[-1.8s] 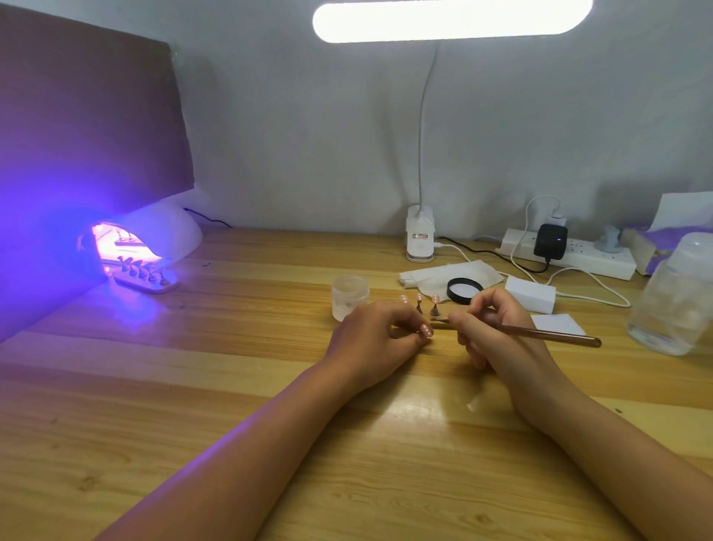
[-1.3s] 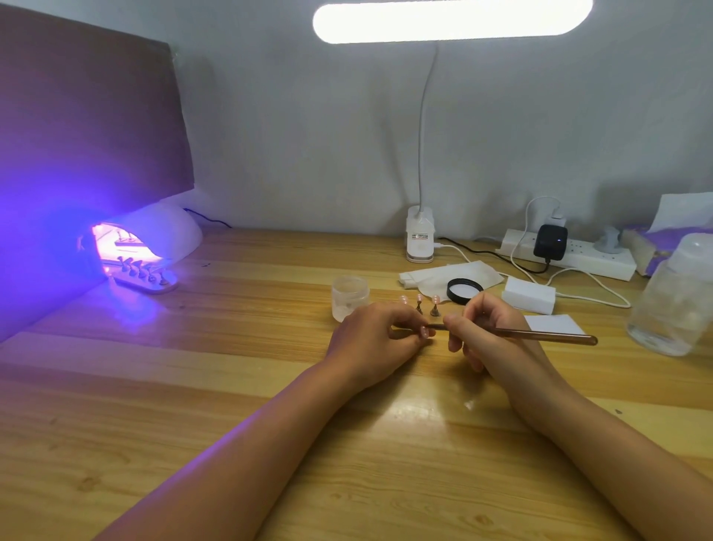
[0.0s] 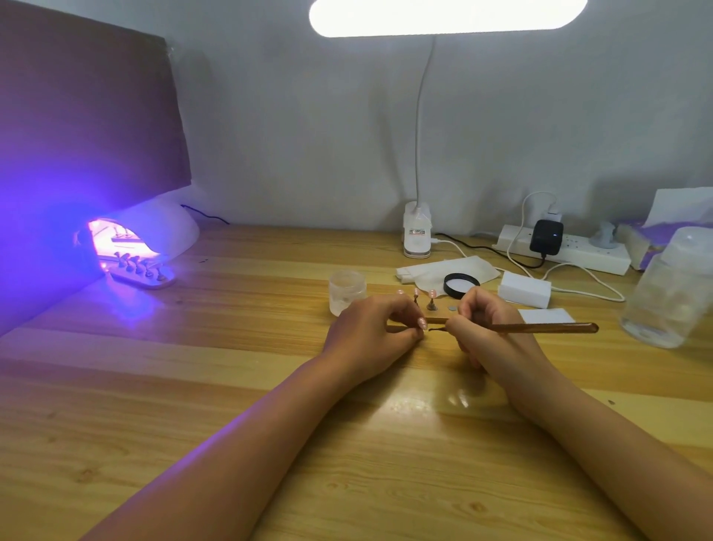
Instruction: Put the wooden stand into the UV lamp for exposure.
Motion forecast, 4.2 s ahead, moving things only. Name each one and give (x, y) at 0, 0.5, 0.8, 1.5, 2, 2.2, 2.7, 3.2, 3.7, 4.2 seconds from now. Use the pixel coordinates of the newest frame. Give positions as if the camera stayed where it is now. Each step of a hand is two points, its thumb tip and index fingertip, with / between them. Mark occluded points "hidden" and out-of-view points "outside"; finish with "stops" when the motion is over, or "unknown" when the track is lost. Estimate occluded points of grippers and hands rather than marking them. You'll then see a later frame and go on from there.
right hand: (441, 320)/(452, 322) (439, 315)/(449, 317) (434, 317)/(444, 318) (434, 309)/(444, 316) (441, 313)/(449, 316) (435, 309)/(445, 313) (435, 324)/(444, 320) (435, 314)/(445, 311) (430, 329)/(438, 320) (429, 321)/(438, 315)

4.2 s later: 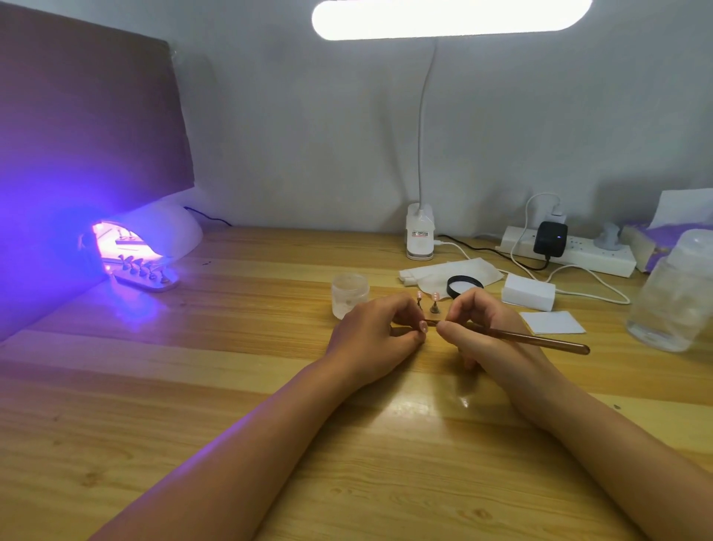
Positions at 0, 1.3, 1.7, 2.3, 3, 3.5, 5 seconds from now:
rose-gold nail brush: (508, 336) (501, 341) (509, 337) (510, 333) (516, 333) (514, 335) (474, 349)
nail tip on metal peg: (422, 327) (423, 325) (426, 325) (424, 326) (424, 326) (423, 325) (445, 316)
left hand: (426, 330)/(427, 327) (422, 330)/(426, 324) (424, 330)/(427, 325) (424, 330)/(426, 326) (423, 330)/(427, 327) (424, 330)/(427, 326) (427, 321)/(414, 311)
right hand: (432, 324)/(442, 318) (431, 332)/(439, 323) (438, 330)/(445, 325) (437, 329)/(446, 328) (442, 326)/(447, 322) (439, 329)/(445, 326) (438, 321)/(450, 294)

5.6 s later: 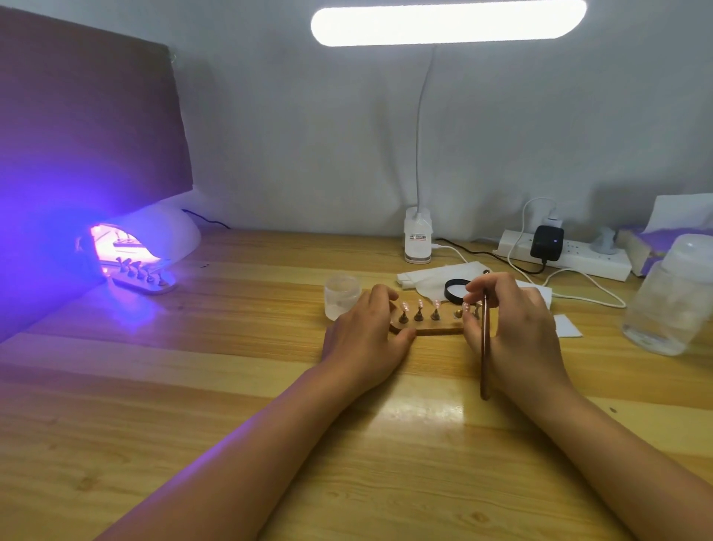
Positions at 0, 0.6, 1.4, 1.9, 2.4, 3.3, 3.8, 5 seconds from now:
rose-gold nail brush: (486, 341) (492, 333) (496, 333) (476, 354) (474, 359) (520, 329) (515, 330) (521, 325)
nail tip on metal peg: (476, 310) (482, 309) (472, 306) (438, 335) (434, 330) stops
left hand: (416, 322)/(398, 292) (418, 326)/(408, 298) (412, 312)/(393, 296) (411, 309)/(396, 290) (436, 337)/(432, 317) (428, 337)/(431, 334) stops
right hand: (465, 312)/(469, 290) (469, 314)/(476, 283) (466, 311)/(479, 286) (432, 335)/(442, 302) (429, 334)/(439, 303) (452, 310)/(459, 321) (446, 324)/(452, 329) (451, 295)/(452, 304)

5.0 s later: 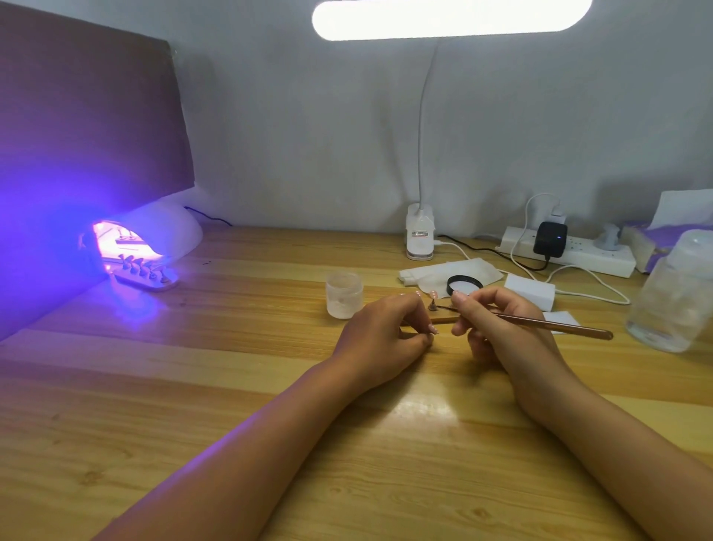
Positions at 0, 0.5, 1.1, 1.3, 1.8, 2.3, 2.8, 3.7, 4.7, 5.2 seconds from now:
rose-gold nail brush: (524, 321) (525, 323) (528, 320) (521, 323) (528, 321) (528, 324) (518, 334) stops
right hand: (453, 291)/(454, 300) (454, 311)/(464, 320) (458, 313)/(466, 320) (450, 312)/(459, 319) (460, 312)/(467, 322) (457, 315)/(465, 322) (448, 309)/(458, 320) (444, 326)/(455, 328) stops

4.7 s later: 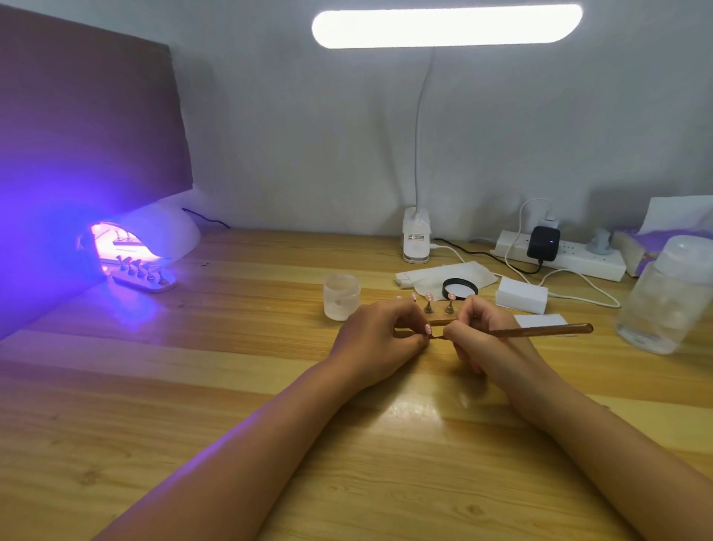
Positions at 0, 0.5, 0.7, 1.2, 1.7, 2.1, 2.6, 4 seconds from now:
rose-gold nail brush: (511, 332) (510, 337) (519, 329) (523, 329) (463, 355) (484, 341) (514, 322) (509, 322)
nail tip on metal peg: (428, 330) (429, 331) (428, 329) (427, 329) (428, 325) (443, 317) (476, 305) (470, 308)
left hand: (428, 336)/(432, 332) (428, 336)/(432, 330) (429, 336)/(433, 331) (428, 336)/(432, 332) (427, 329)/(418, 306) (429, 317)/(414, 300) (415, 319)/(395, 283) (395, 311)/(400, 272)
right hand: (440, 328)/(448, 330) (437, 326)/(447, 330) (448, 315)/(454, 320) (451, 311)/(459, 319) (422, 334)/(435, 298) (439, 315)/(457, 286) (478, 295)/(497, 277) (481, 300)/(492, 285)

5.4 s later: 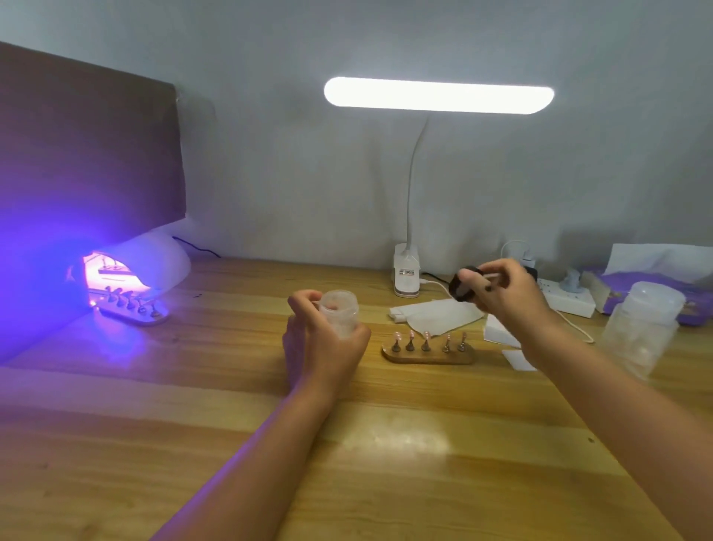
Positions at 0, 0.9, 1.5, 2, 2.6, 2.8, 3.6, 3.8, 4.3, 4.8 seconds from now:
rose-gold nail brush: (490, 277) (501, 379) (549, 374) (528, 384) (541, 393) (521, 379) (545, 382) (530, 387) (545, 390) (532, 378)
small frosted jar: (339, 315) (419, 363) (449, 370) (449, 375) (453, 376) (455, 379) (466, 377) (462, 381) (458, 376) (465, 378)
black jar lid: (465, 284) (445, 353) (472, 358) (474, 366) (479, 365) (484, 379) (496, 373) (493, 379) (487, 371) (494, 378)
left hand: (358, 322)/(318, 299) (445, 378)/(411, 335) (469, 393)/(456, 331) (466, 401)/(453, 326) (472, 403)/(457, 326) (471, 404)/(461, 335) (489, 402)/(467, 317) (480, 405)/(463, 327) (479, 405)/(461, 322) (483, 402)/(466, 326)
right hand: (462, 269)/(474, 269) (437, 377)/(454, 352) (477, 377)/(485, 348) (480, 381)/(472, 345) (484, 377)/(467, 354) (478, 363)/(473, 378) (493, 362)/(475, 350) (487, 371)/(470, 365) (488, 367)/(472, 362) (488, 353)/(471, 369)

